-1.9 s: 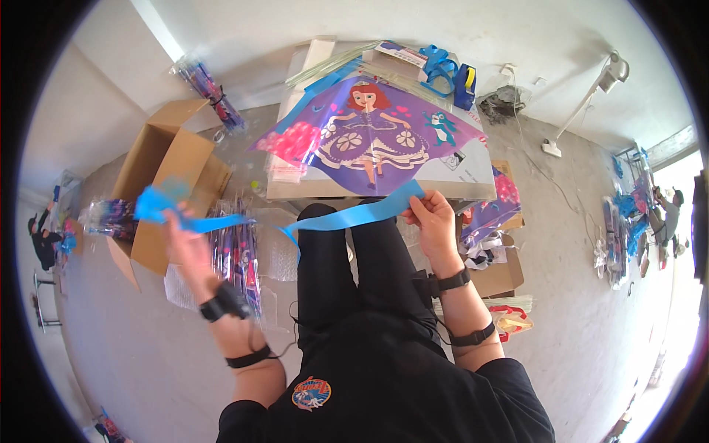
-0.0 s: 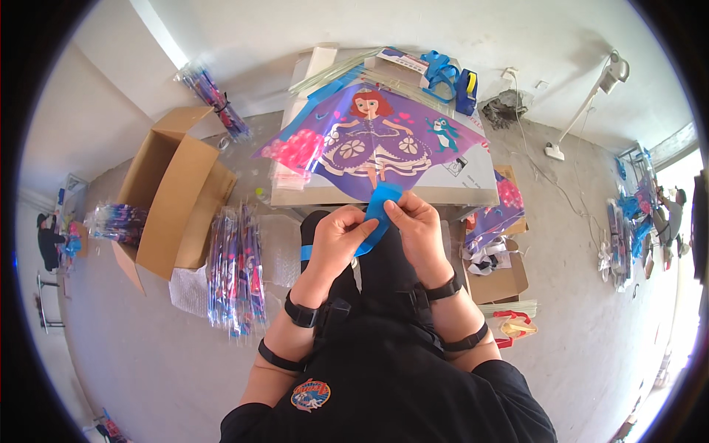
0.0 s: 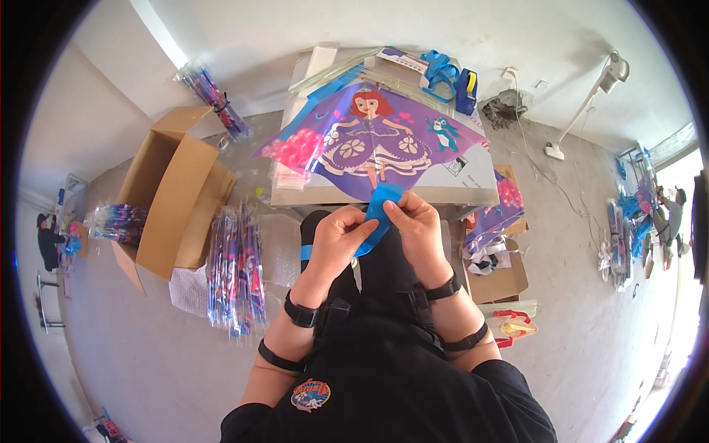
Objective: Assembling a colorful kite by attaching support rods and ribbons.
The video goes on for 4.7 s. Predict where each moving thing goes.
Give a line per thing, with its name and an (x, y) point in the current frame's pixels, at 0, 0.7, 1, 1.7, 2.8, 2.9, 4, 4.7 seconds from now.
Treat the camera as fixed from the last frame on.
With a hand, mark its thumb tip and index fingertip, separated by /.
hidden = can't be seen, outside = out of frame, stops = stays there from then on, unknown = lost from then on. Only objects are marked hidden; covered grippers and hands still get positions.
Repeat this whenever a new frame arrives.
long blue ribbon: (374, 227) (378, 232) (380, 233) (380, 235) (374, 230) (372, 228) (360, 232) (344, 246)
left hand: (374, 226)/(371, 224) (373, 219)/(370, 220) (377, 219)/(374, 218) (376, 223)/(373, 220) (363, 217)/(358, 214) (358, 215)/(353, 212) (345, 220)/(340, 221) (159, 255)/(154, 253)
right hand: (387, 203)/(387, 208) (385, 209)/(392, 216) (385, 210)/(395, 218) (381, 214)/(394, 220) (388, 212)/(390, 215) (390, 210)/(391, 212) (373, 221)/(377, 223) (431, 228)/(435, 215)

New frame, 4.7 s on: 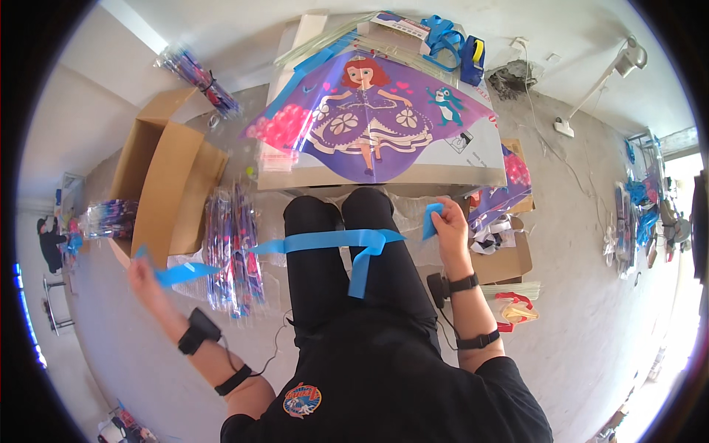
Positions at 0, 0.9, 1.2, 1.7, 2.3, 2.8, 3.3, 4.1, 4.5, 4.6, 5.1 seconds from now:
long blue ribbon: (332, 238) (361, 237) (362, 238) (363, 237) (365, 236) (365, 236) (364, 235) (367, 234) (367, 240) (367, 239) (372, 235)
left hand: (144, 259)/(141, 257) (365, 203)/(362, 199) (374, 201)/(371, 198) (374, 204)/(375, 203) (373, 201)/(376, 200) (372, 202)/(375, 198) (371, 201)/(374, 199) (370, 203)/(374, 201) (372, 205)/(374, 204) stops
right hand: (430, 214)/(435, 200) (388, 188)/(398, 183) (387, 188)/(398, 185) (388, 188)/(398, 185) (391, 190)/(388, 180) (391, 190)/(388, 180) (391, 191)/(388, 181) (401, 186)/(400, 176) (475, 102)/(476, 104) (481, 86)/(484, 87) (480, 69)/(479, 71)

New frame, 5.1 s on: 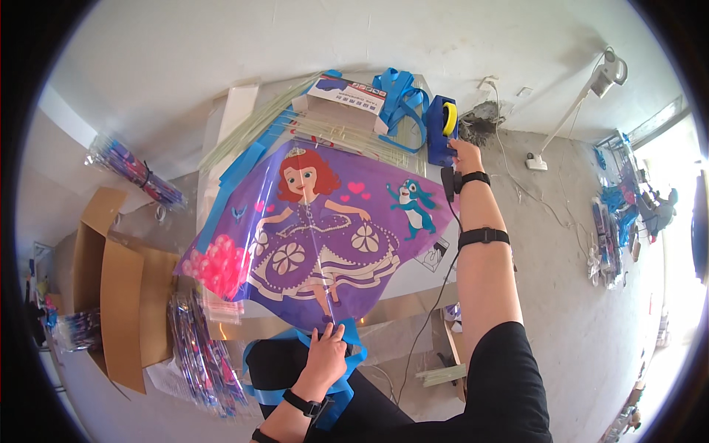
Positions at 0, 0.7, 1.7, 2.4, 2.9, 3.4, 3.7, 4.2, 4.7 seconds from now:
long blue ribbon: (343, 382) (341, 386) (343, 370) (345, 368) (347, 367) (347, 368) (343, 367) (332, 370) (328, 377)
left hand: (338, 353)/(339, 350) (338, 352)/(339, 348) (339, 343)/(342, 331) (340, 342)/(343, 332) (338, 343)/(344, 329) (338, 342)/(344, 323) (337, 339)/(342, 328) (318, 332)/(313, 330) (319, 340)/(320, 341)
right hand: (451, 139)/(450, 142) (452, 160)/(454, 166) (350, 310)/(353, 297) (351, 307)/(360, 297) (353, 303)/(362, 294) (348, 312)/(363, 307) (349, 317)/(364, 299) (350, 316)/(364, 298) (327, 346)/(328, 343)

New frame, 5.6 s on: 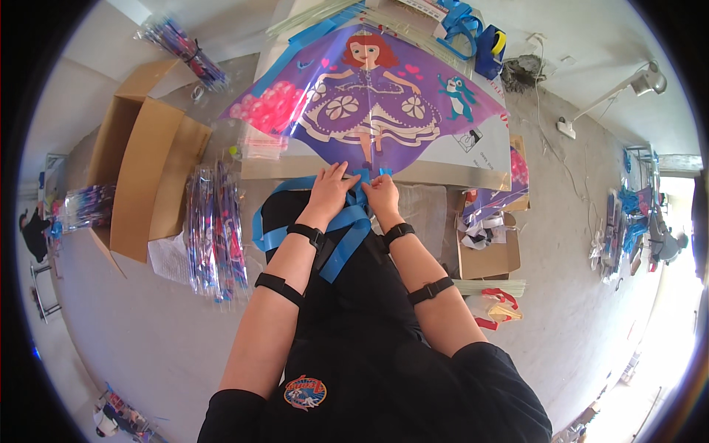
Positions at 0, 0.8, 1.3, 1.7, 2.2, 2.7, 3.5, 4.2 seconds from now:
right hand: (361, 185)/(374, 185) (389, 181)/(386, 174) (384, 190)/(376, 176) (376, 192)/(369, 177) (377, 193)/(370, 178) (377, 193)/(370, 178) (502, 74)/(506, 76) (499, 65)/(499, 64)

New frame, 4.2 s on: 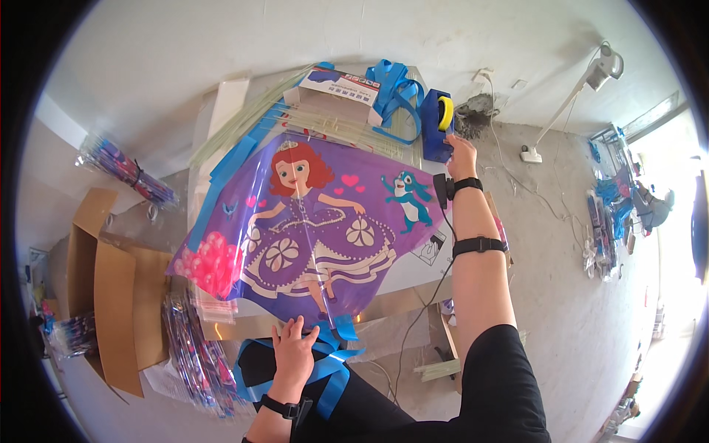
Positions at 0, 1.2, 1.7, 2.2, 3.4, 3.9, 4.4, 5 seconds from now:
long blue ribbon: (330, 363) (334, 353) (336, 345) (336, 342) (337, 340) (332, 341) (329, 340) (324, 348)
left hand: (304, 345)/(316, 330) (308, 335)/(317, 324) (314, 330)/(317, 323) (312, 330)/(319, 321) (310, 331)/(320, 321) (301, 333)/(316, 320) (300, 331)/(313, 318) (290, 372)/(261, 348)
right hand: (450, 135)/(450, 134) (330, 313)/(327, 306) (324, 313)/(329, 299) (325, 309)/(334, 299) (326, 314)/(339, 293) (326, 317)/(337, 280) (324, 317)/(334, 275) (428, 354)/(432, 353)

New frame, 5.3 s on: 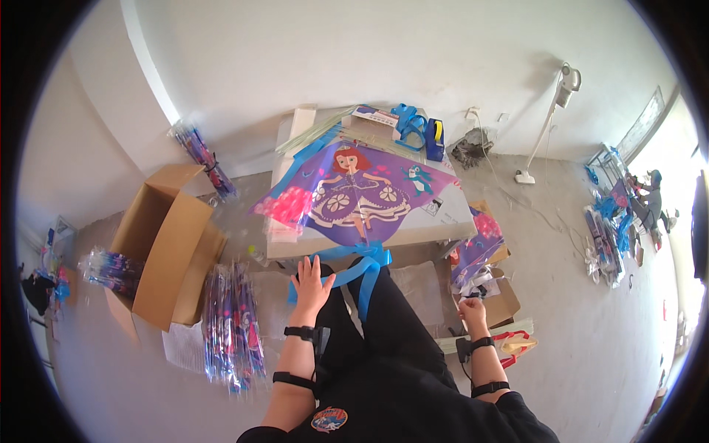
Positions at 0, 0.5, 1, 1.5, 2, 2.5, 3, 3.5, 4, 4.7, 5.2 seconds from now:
long blue ribbon: (357, 269) (356, 271) (313, 282) stops
blue ribbon strip: hidden hidden (412, 136) (409, 138) (419, 123) (441, 185) (384, 233) (400, 231) (398, 231) (399, 231) (393, 227)
left hand: (333, 278)/(315, 257) (335, 265)/(320, 247) (348, 229)/(339, 215) (346, 229)/(339, 214) (345, 229)/(338, 215) (388, 214)/(387, 197) (378, 233)/(390, 228) (397, 251)/(400, 251) (389, 252)/(395, 252) (389, 250)/(394, 256) (385, 248)/(387, 252)
right hand: (460, 303)/(461, 304) (474, 296)/(475, 298) (465, 246)/(466, 247) (418, 159)/(417, 157) (434, 144)/(429, 139) (430, 212)/(430, 210) (386, 267)/(392, 262) (396, 238)/(401, 242) (403, 227)/(399, 232) (396, 229)/(395, 233) (396, 230)/(396, 235)

